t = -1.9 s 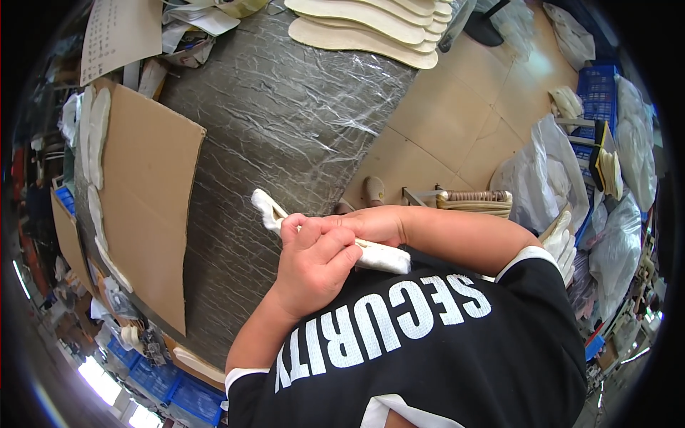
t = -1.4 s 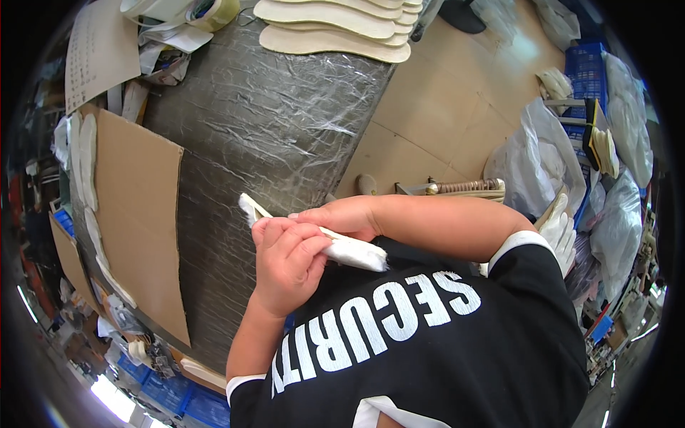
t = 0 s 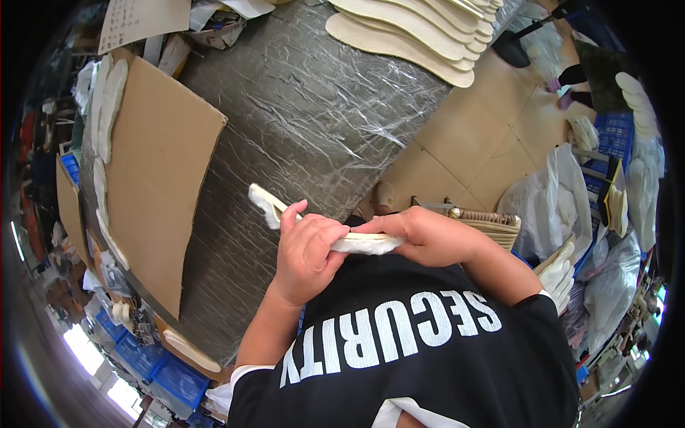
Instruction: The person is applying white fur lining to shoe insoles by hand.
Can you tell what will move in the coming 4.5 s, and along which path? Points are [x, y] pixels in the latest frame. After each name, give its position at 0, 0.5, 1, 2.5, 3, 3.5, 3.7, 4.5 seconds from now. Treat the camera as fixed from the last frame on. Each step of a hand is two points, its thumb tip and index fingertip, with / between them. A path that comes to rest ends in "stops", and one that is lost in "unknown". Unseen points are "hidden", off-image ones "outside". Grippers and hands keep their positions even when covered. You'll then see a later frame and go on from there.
beige insole with white fur lining: [327, 232] [322, 218] stops
left hand: [350, 247]/[345, 230] [336, 235]/[319, 225] [317, 229]/[309, 219] [333, 226]/[330, 223] [316, 224]/[314, 217] [313, 223]/[310, 218] [313, 222]/[312, 216] [316, 225]/[315, 221]
right hand: [389, 254]/[357, 233] [371, 234]/[359, 215] [373, 232]/[357, 217] [356, 235]/[349, 219] [350, 232]/[344, 215] [351, 229]/[347, 216] [354, 230]/[346, 215] [358, 228]/[347, 215]

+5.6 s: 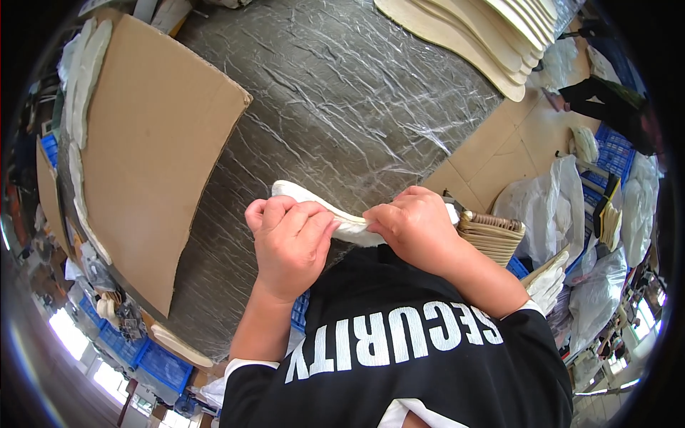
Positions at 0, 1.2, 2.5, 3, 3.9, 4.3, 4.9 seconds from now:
beige insole with white fur lining: [359, 226] [362, 223] [354, 207] [352, 209] [347, 208] stops
left hand: [331, 225]/[327, 219] [349, 230]/[350, 228] [336, 222]/[338, 218] [338, 213]/[336, 206] [324, 211]/[322, 204] [326, 212]/[318, 203] [324, 218]/[323, 206]
right hand: [373, 228]/[374, 220] [374, 220]/[375, 209] [370, 231]/[362, 218] [375, 237]/[362, 224] [369, 232]/[347, 214] [367, 230]/[337, 203] [369, 235]/[351, 209]

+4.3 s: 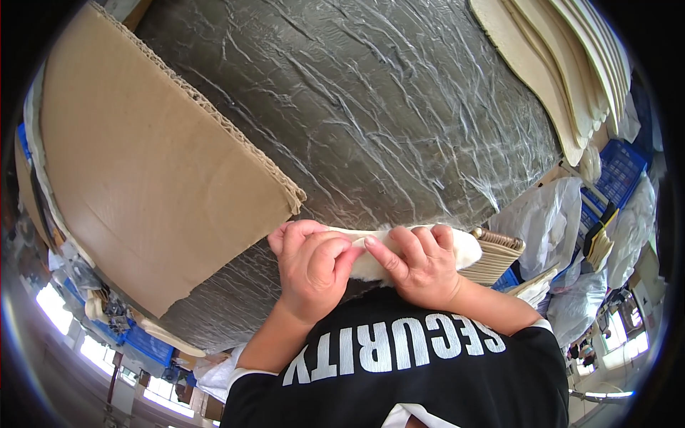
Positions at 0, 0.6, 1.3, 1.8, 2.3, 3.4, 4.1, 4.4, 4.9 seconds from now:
beige insole with white fur lining: [370, 247] [373, 245] [378, 245] [383, 247] [375, 250] [392, 258] [382, 270] [400, 251] [382, 246]
left hand: [350, 248]/[346, 246] [346, 252]/[348, 244] [349, 256]/[347, 247] [273, 231]/[275, 224] [314, 254]/[327, 239] [336, 284]/[343, 278] [322, 281]/[331, 278] [350, 301]/[349, 298] [336, 298]/[325, 291]
right hand: [390, 266]/[363, 239] [392, 271]/[378, 246] [382, 267]/[383, 256] [349, 262]/[354, 245] [345, 260]/[346, 254] [372, 231]/[353, 221] [348, 258]/[349, 244] [349, 234]/[358, 225] [325, 227]/[329, 218]

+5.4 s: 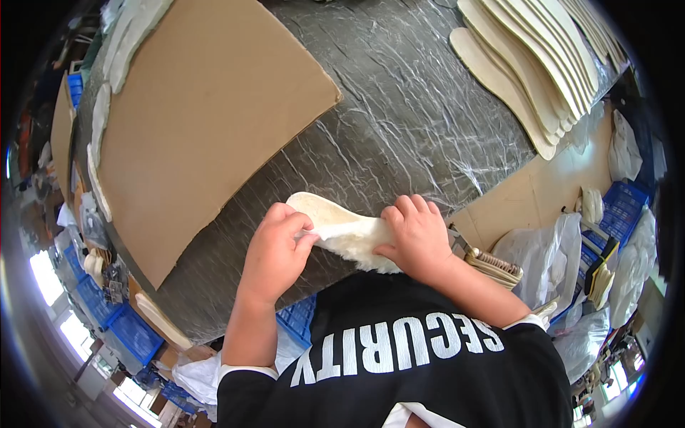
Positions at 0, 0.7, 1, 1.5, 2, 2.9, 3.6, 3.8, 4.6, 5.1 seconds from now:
beige insole with white fur lining: [366, 232] [360, 246] [361, 249] [365, 244] [363, 274] [361, 285] [380, 294] [391, 301] [427, 322] [431, 328]
left hand: [315, 242]/[305, 230] [334, 259]/[333, 250] [337, 254]/[337, 251] [348, 272]/[351, 261] [332, 271]/[330, 272] [338, 280]/[334, 278] [352, 294]/[351, 293] [366, 302]/[366, 301] [399, 329]/[404, 330] [404, 336]/[407, 337]
right hand: [377, 242]/[386, 216] [373, 259]/[379, 240] [378, 260]/[381, 244] [366, 238]/[372, 240] [357, 255]/[359, 255] [378, 298]/[369, 279] [391, 321]/[402, 285] [396, 322]/[413, 293] [422, 339]/[435, 317] [433, 339]/[448, 331]

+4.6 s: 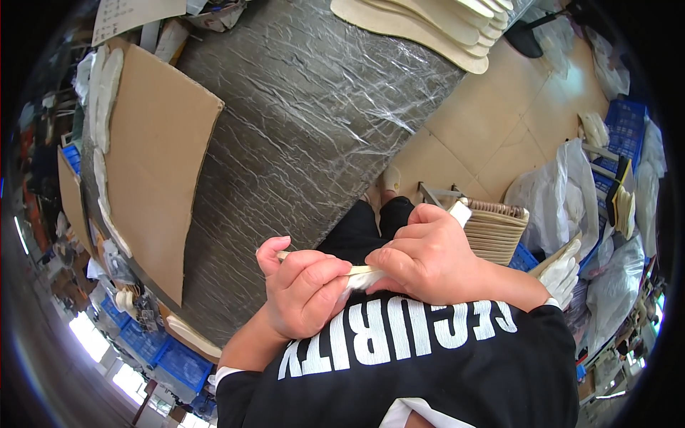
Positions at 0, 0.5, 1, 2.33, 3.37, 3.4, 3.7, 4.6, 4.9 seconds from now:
beige insole with white fur lining: [372, 272] [377, 277] [383, 275] [390, 273] [399, 253] [404, 248] [394, 259] [387, 269] [380, 269]
left hand: [344, 283]/[342, 281] [350, 289]/[346, 288] [341, 290]/[333, 285] [357, 297]/[353, 290] [345, 295]/[349, 294] [346, 299]/[349, 296] [368, 311]/[339, 266] [344, 268]/[338, 271] [352, 278]/[346, 277]
right hand: [377, 292]/[379, 265] [387, 290]/[399, 278] [391, 283]/[411, 279] [382, 277]/[398, 272] [389, 262]/[405, 257] [392, 256]/[408, 251] [393, 259]/[406, 254] [388, 275]/[399, 264] [373, 270]/[389, 261]

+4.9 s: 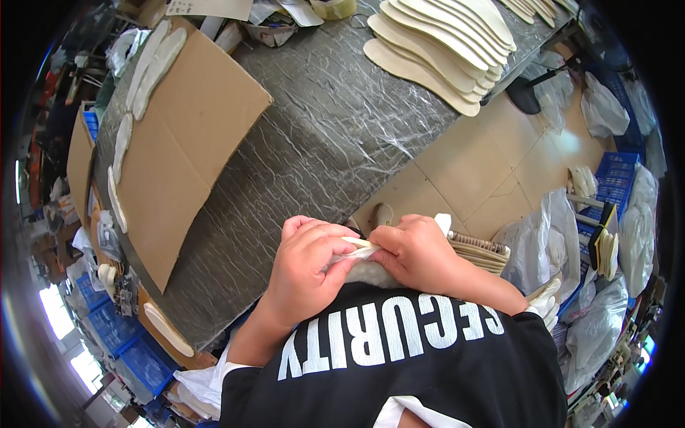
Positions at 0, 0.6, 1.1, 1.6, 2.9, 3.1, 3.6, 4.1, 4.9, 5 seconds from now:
beige insole with white fur lining: [375, 256] [373, 257] [372, 259] [375, 267] [410, 205] [408, 183] [392, 230] [384, 258] [380, 259] [387, 257]
left hand: [350, 260]/[346, 254] [335, 261]/[329, 256] [333, 254]/[324, 249] [350, 273]/[345, 268] [350, 215]/[338, 187] [360, 169]/[340, 134] [338, 214]/[352, 206] [314, 228]/[314, 225] [337, 278]/[326, 263] [343, 280]/[332, 268]
right hand: [367, 260]/[382, 253] [368, 260]/[384, 255] [370, 267]/[385, 259] [372, 272]/[380, 265] [391, 149]/[382, 164] [373, 126]/[362, 151] [341, 211]/[347, 223] [334, 249]/[330, 257] [317, 248]/[318, 258] [317, 240]/[320, 251]

